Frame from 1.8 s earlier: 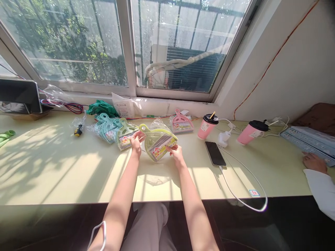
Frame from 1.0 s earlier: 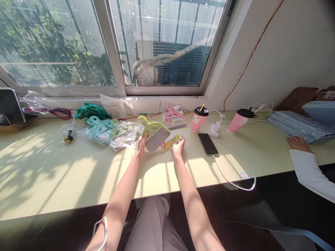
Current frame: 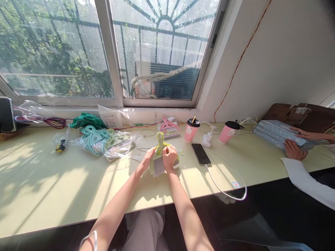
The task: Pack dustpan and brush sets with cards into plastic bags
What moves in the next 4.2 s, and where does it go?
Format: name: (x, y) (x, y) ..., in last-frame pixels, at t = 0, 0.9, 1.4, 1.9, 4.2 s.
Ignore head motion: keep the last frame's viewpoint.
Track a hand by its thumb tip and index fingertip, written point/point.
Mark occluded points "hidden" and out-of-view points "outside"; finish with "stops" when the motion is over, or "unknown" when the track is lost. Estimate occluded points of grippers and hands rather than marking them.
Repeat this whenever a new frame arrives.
green dustpan: (163, 156) (157, 158) (155, 154) (154, 150) hidden
green hand brush: (160, 158) (184, 165) (184, 165) (171, 166) hidden
yellow printed card: (180, 153) (180, 153) (180, 153) hidden (175, 213)
left hand: (158, 148)/(160, 151) (147, 151)/(146, 153) unknown
right hand: (165, 148)/(164, 152) (188, 155)/(187, 154) (188, 158)/(188, 158) (170, 150)/(170, 149) (182, 205)/(176, 196)

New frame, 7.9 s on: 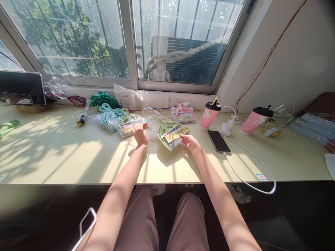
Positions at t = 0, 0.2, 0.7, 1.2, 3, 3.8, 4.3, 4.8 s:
green dustpan: (172, 132) (168, 136) (170, 129) (166, 131) (176, 126) (177, 124) (158, 136) (175, 120)
green hand brush: (172, 135) (169, 138) (171, 131) (168, 133) (176, 129) (177, 126) (160, 137) (176, 123)
yellow printed card: (176, 134) (174, 136) (176, 132) (173, 133) (179, 132) (179, 129) (166, 141) (177, 127)
clear plastic bag: (151, 123) (159, 123) (159, 131) (164, 128) (174, 130) (177, 134) (165, 138) (177, 130)
left hand: (145, 126)/(149, 124) (154, 127)/(158, 127) (133, 121)/(147, 119) (147, 119)/(160, 119) unknown
right hand: (177, 134)/(179, 134) (175, 136)/(177, 135) (176, 133)/(177, 132) (175, 135)/(175, 132) (183, 130)/(184, 130) (180, 129)/(183, 129) (172, 139)/(171, 135) (180, 129)/(180, 125)

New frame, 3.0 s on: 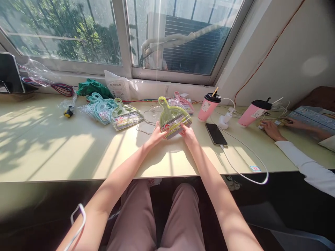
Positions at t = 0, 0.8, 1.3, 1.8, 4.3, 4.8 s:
green dustpan: (173, 119) (174, 117) (153, 130) (172, 113) (166, 126) (171, 122)
green hand brush: (173, 122) (174, 119) (155, 131) (172, 116) (166, 128) (171, 124)
yellow printed card: (176, 125) (175, 123) (161, 135) (174, 120) (167, 129) (172, 129)
clear plastic bag: (172, 123) (173, 127) (157, 132) (171, 124) (165, 128) (171, 125)
right hand: (180, 123)/(181, 123) (178, 123)/(180, 123) (169, 133)/(168, 128) (177, 122)/(178, 118) (176, 128)/(180, 124) (181, 128)/(181, 126)

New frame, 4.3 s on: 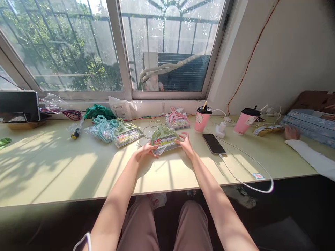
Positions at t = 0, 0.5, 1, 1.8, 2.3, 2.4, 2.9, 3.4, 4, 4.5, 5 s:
green dustpan: (164, 139) (168, 135) (166, 132) (164, 135) (152, 120) (135, 109) (127, 132) (119, 132) (129, 139) stops
green hand brush: (164, 141) (169, 137) (166, 134) (164, 138) (152, 122) (135, 112) (127, 134) (119, 134) (130, 141) stops
yellow printed card: (165, 142) (170, 141) (167, 138) (164, 140) (152, 126) (136, 115) (126, 137) (119, 136) (133, 144) stops
clear plastic bag: (164, 142) (169, 138) (166, 133) (164, 136) (152, 121) (134, 110) (127, 133) (120, 133) (130, 141) stops
pink dustpan: (177, 119) (177, 119) (177, 119) (177, 119) (177, 119) (177, 119) (177, 119) (177, 119) (179, 124) (169, 137) (167, 131)
pink hand brush: (177, 121) (177, 121) (177, 121) (177, 121) (177, 121) (177, 121) (177, 121) (177, 121) (179, 125) (169, 138) (167, 134)
yellow printed card: (179, 123) (179, 123) (179, 123) (179, 123) (179, 123) (179, 123) (179, 123) (179, 123) (173, 130) (168, 136) (162, 142)
clear plastic bag: (177, 120) (177, 120) (177, 120) (177, 120) (177, 120) (177, 120) (177, 120) (177, 120) (178, 124) (169, 137) (166, 135)
left hand: (159, 147)/(158, 143) (166, 150)/(165, 135) (162, 137)/(159, 134) (160, 142)/(158, 139) (146, 127)/(143, 124) (133, 118)/(130, 118) (123, 126)/(113, 116) (138, 126)/(136, 121) (157, 138)/(160, 139) (158, 127)/(162, 131) (160, 139)/(162, 136)
right hand: (174, 140)/(177, 136) (178, 139)/(178, 138) (175, 141)/(175, 138) (175, 141)/(173, 139) (168, 137)/(169, 131) (167, 140)/(167, 133) (167, 147)/(162, 145) (172, 138)/(168, 129) (173, 133)/(174, 129) (164, 137)/(163, 135) (162, 144)/(160, 139)

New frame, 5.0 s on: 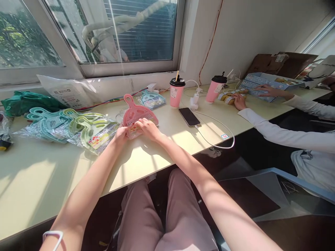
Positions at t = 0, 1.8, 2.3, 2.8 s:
pink dustpan: (139, 116) (134, 113) (129, 117) (130, 120)
pink hand brush: (139, 119) (135, 115) (130, 119) (130, 122)
yellow printed card: (137, 128) (141, 119) (138, 123) (142, 123)
left hand: (133, 126)/(135, 122) (122, 115)/(130, 110) unknown
right hand: (137, 131)/(134, 126) (142, 116)/(147, 118) (141, 119)/(143, 119) (143, 120)/(144, 118)

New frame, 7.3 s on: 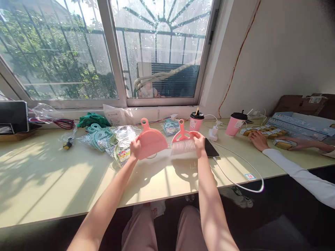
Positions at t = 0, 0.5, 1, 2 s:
pink dustpan: (151, 142) (163, 146) (164, 145) (167, 150)
pink hand brush: (183, 142) (164, 149) (165, 148) (167, 152)
left hand: (140, 138)/(142, 136) (162, 147)/(158, 141) unknown
right hand: (190, 135)/(188, 135) (171, 137)/(171, 138) (169, 138)/(169, 135) (169, 140)/(172, 141)

